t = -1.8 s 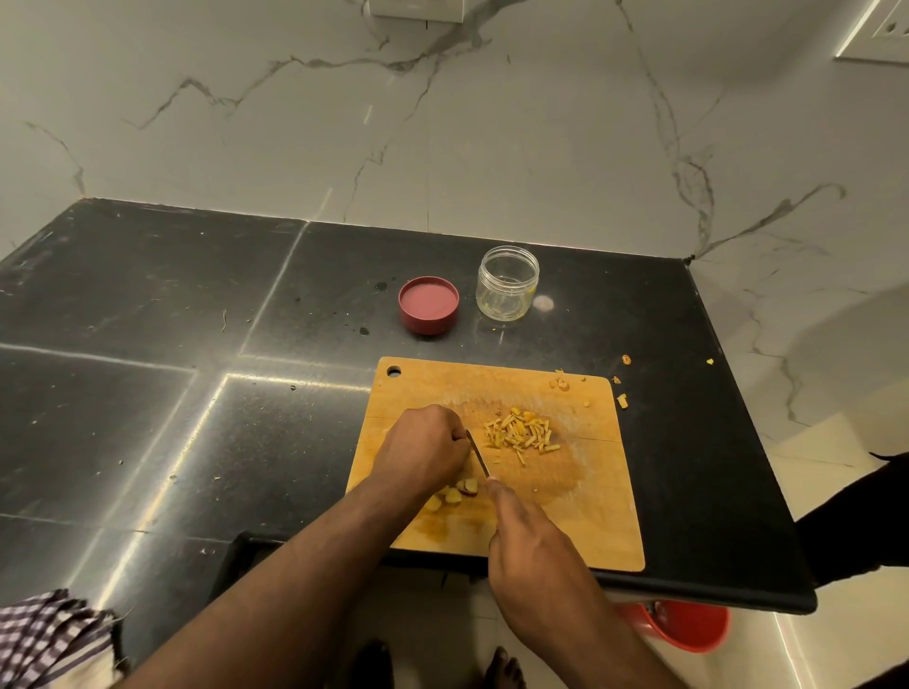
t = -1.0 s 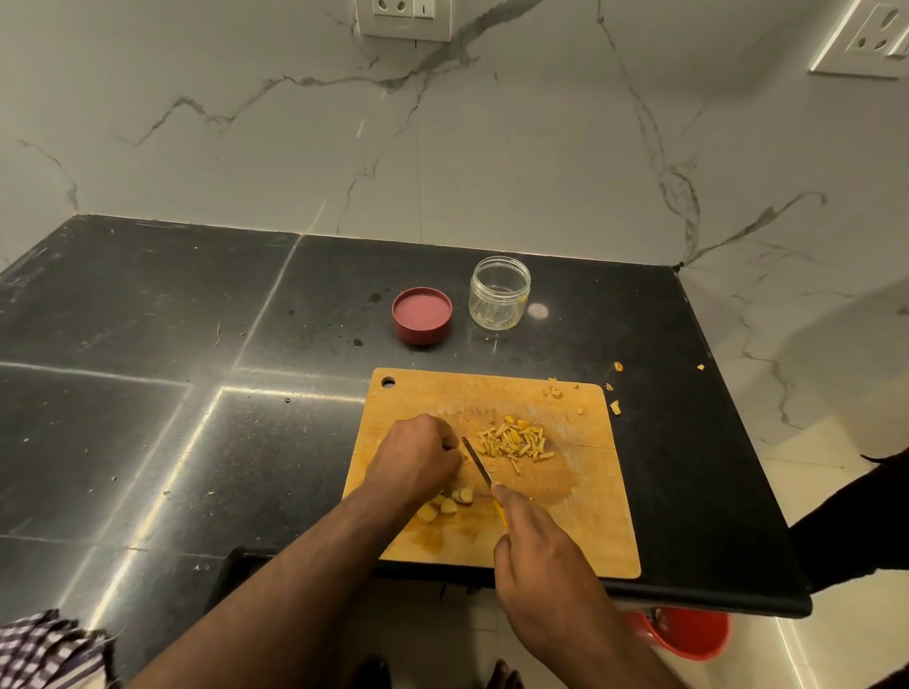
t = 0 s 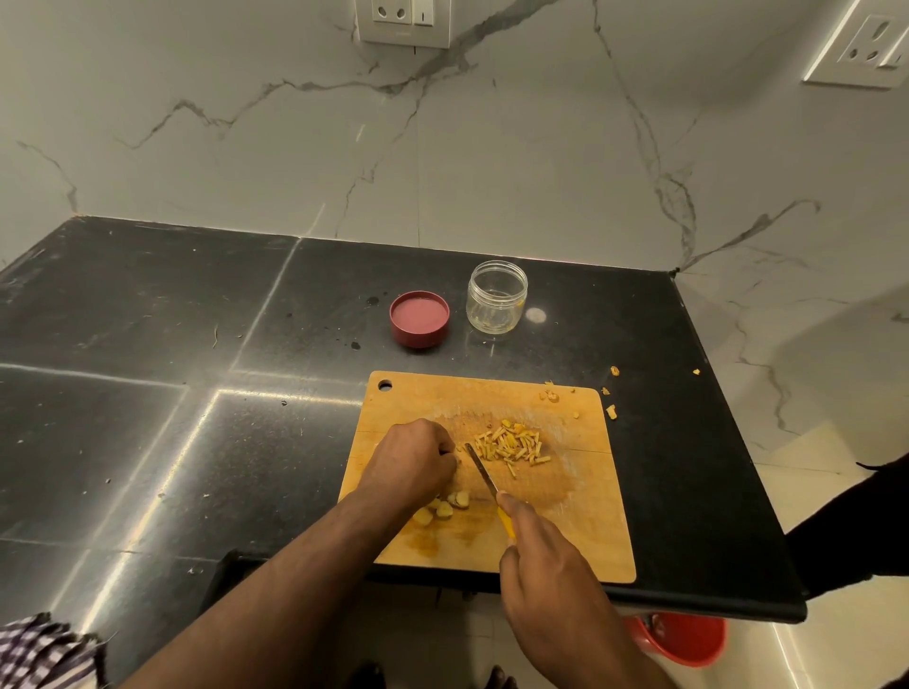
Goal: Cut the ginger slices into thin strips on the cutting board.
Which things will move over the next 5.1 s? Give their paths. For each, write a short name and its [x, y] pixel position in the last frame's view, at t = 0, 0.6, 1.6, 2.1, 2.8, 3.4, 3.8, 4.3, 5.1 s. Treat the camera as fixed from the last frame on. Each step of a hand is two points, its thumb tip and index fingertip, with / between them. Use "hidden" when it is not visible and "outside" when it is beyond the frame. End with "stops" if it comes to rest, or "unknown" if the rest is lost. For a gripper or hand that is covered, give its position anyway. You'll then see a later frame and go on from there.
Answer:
yellow-handled knife: [496, 496] [478, 494] [475, 491] [504, 503] [482, 503] [480, 499] [491, 511] [486, 500] [508, 504]
left hand: [447, 450]/[454, 456] [445, 450]/[452, 459] [442, 449]/[451, 460] [446, 449]/[453, 450] [445, 452]/[450, 454] [440, 451]/[449, 456] [443, 449]/[449, 452] [415, 438]/[432, 433] [391, 449]/[406, 441]
right hand: [502, 529]/[492, 471] [484, 527]/[475, 472] [479, 526]/[471, 469] [510, 542]/[499, 484] [490, 543]/[479, 486] [487, 531]/[475, 478] [502, 546]/[489, 491] [500, 538]/[484, 485] [522, 539]/[505, 489]

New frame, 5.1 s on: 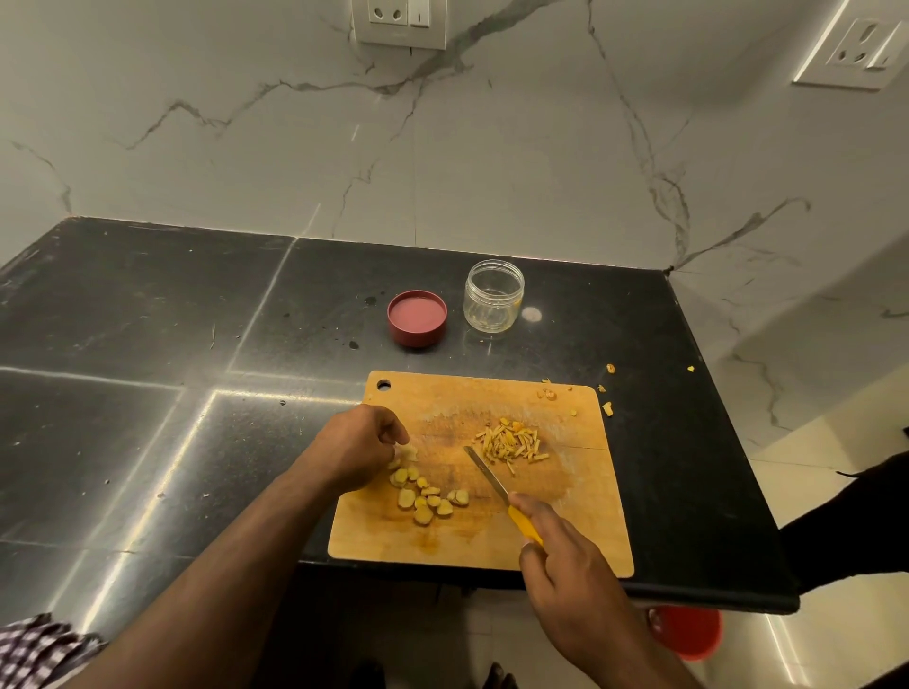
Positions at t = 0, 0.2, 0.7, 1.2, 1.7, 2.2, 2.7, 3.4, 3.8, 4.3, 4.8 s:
yellow-handled knife: [507, 500] [506, 501] [502, 508] [519, 499] [509, 501] [500, 494] [485, 491] [491, 492] [483, 491] [494, 493] [486, 498]
ginger slice: hidden [395, 461] [397, 465] [424, 458] [447, 452] [458, 454] stops
left hand: [390, 447]/[406, 439] [389, 455]/[402, 444] [389, 465]/[402, 459] [418, 447]/[430, 442] [440, 443]/[451, 432] [452, 449]/[456, 443] [450, 449]/[457, 453] stops
right hand: [521, 534]/[504, 486] [522, 533]/[504, 486] [516, 541]/[499, 492] [531, 532]/[517, 483] [520, 535]/[506, 486] [511, 526]/[499, 474] [491, 526]/[481, 471] [500, 527]/[489, 472] [487, 527]/[477, 474] [501, 531]/[488, 476] [490, 535]/[479, 479]

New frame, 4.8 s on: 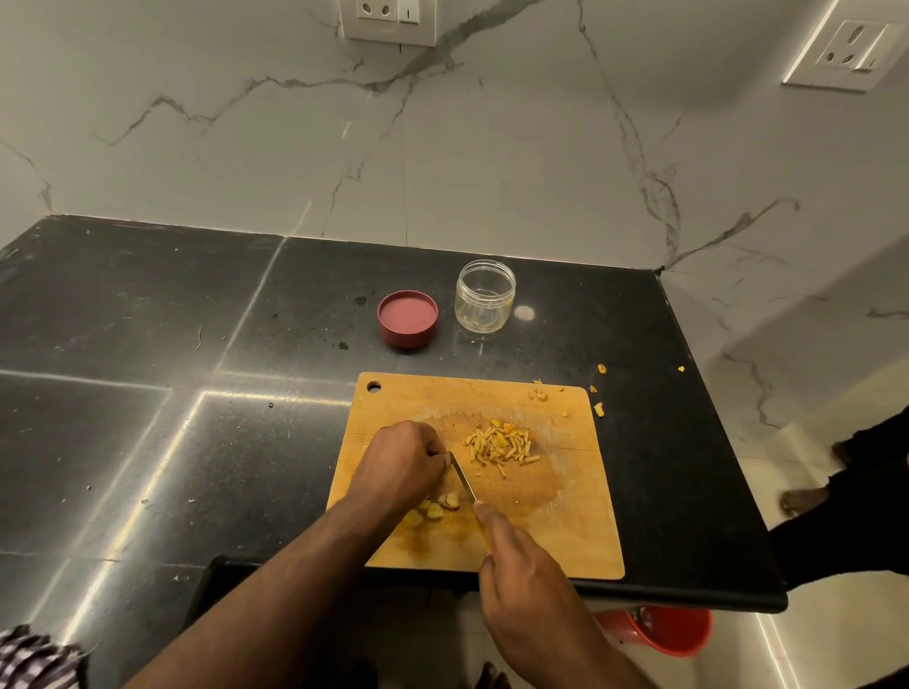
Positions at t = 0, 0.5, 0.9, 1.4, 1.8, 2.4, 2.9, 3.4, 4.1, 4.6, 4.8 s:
yellow-handled knife: [476, 501] [476, 494] [471, 496] [475, 496] [476, 504] [471, 497] [491, 512] [500, 496] [503, 506] [503, 503] [498, 500]
ginger slice: [452, 500] [452, 500] [452, 500] [452, 500] [452, 500] [452, 500] [452, 500] [452, 500] [452, 503] [444, 470] [441, 458]
left hand: [440, 453]/[446, 456] [436, 453]/[444, 457] [436, 452]/[445, 458] [430, 453]/[443, 455] [433, 453]/[442, 457] [431, 454]/[439, 459] [430, 453]/[439, 454] [394, 434]/[413, 425] [446, 496]/[457, 485] [435, 458]/[450, 452] [441, 448]/[448, 439]
right hand: [480, 539]/[469, 483] [482, 530]/[471, 475] [479, 539]/[466, 483] [480, 535]/[467, 480] [482, 547]/[469, 490] [478, 532]/[466, 478] [502, 555]/[483, 501] [508, 539]/[495, 483] [515, 543]/[498, 494] [515, 539]/[498, 489] [510, 535]/[495, 484]

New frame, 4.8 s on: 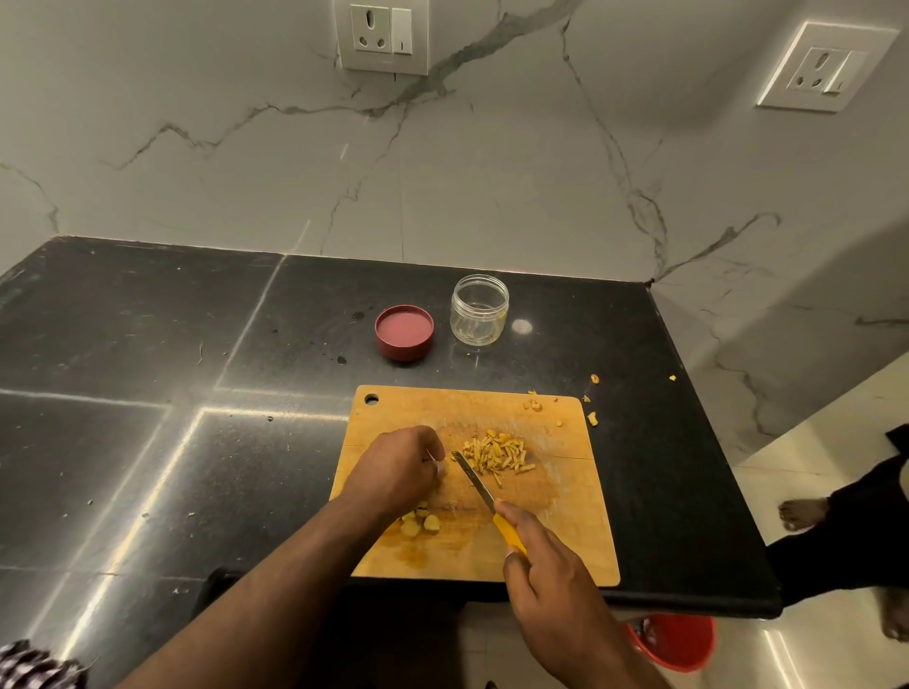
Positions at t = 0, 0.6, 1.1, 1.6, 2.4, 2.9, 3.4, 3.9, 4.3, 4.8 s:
yellow-handled knife: [493, 507] [480, 505] [473, 507] [472, 501] [470, 503] [484, 519] [467, 514] [464, 505] [478, 528] [461, 509]
left hand: [437, 458]/[445, 449] [438, 462]/[442, 454] [440, 465]/[442, 471] [433, 467]/[441, 469] [429, 467]/[440, 470] [432, 466]/[440, 467] [431, 465]/[438, 470] stops
right hand: [505, 542]/[490, 492] [488, 537]/[475, 484] [479, 551]/[468, 494] [479, 532]/[468, 478] [475, 531]/[466, 477] [488, 555]/[478, 497] [473, 553]/[459, 497] [470, 538]/[459, 482] [485, 559]/[472, 502] [466, 547]/[455, 492]

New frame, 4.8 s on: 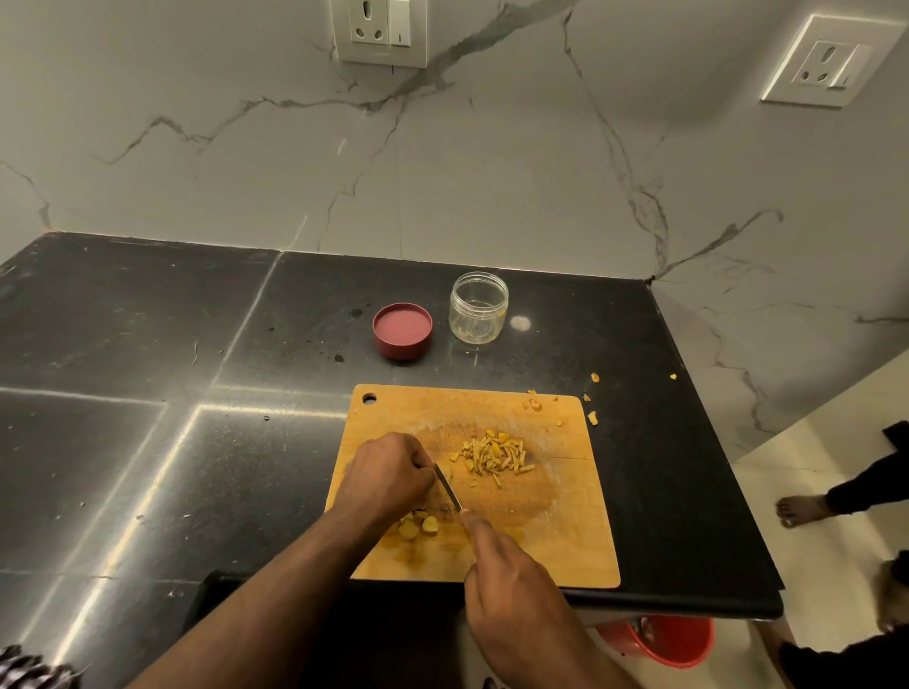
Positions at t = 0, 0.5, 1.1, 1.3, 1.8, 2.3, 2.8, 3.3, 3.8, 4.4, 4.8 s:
yellow-handled knife: [460, 511] [466, 510] [489, 524] [471, 514] [476, 508] [486, 509] [496, 509] [501, 503] [501, 502] [496, 505] [494, 511]
left hand: [425, 466]/[432, 473] [425, 467]/[431, 469] [419, 465]/[431, 467] [407, 451]/[424, 450] [380, 451]/[399, 447] [409, 469]/[430, 451] [446, 450]/[452, 434] [445, 443]/[434, 451] [397, 425]/[415, 409] [375, 425]/[392, 398] [374, 461]/[387, 443]
right hand: [465, 550]/[454, 494] [472, 549]/[461, 492] [495, 570]/[476, 512] [481, 563]/[464, 505] [488, 553]/[471, 496] [498, 543]/[482, 496] [508, 547]/[491, 511] [515, 545]/[496, 505] [516, 541]/[498, 502] [510, 544]/[492, 504] [507, 547]/[489, 510]

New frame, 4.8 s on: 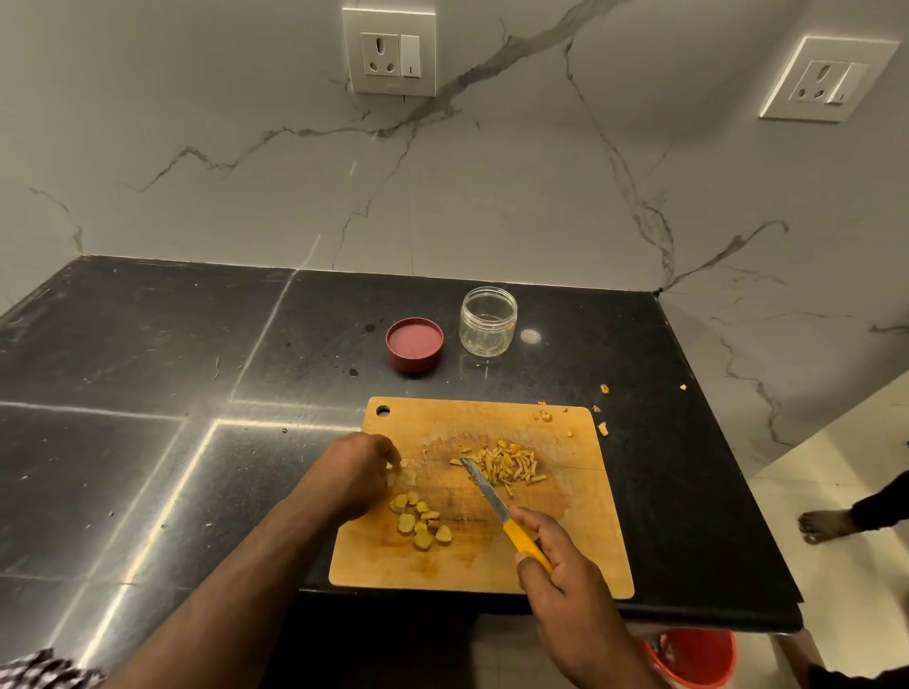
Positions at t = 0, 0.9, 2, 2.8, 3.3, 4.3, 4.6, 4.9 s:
yellow-handled knife: [506, 519] [522, 527] [506, 527] [482, 531] [477, 526] [470, 521] [480, 542] [491, 528]
ginger slice: [393, 470] [452, 484] [455, 483] hidden hidden hidden hidden hidden
left hand: [388, 471]/[401, 454] [443, 473]/[451, 456] [449, 478]/[448, 461] [449, 482]/[448, 472] stops
right hand: [520, 555]/[501, 518] [534, 562]/[516, 520] [517, 563]/[499, 514] [486, 559]/[480, 500] [481, 561]/[474, 504] [477, 554]/[467, 502] [482, 580]/[476, 522] [494, 569]/[488, 509]

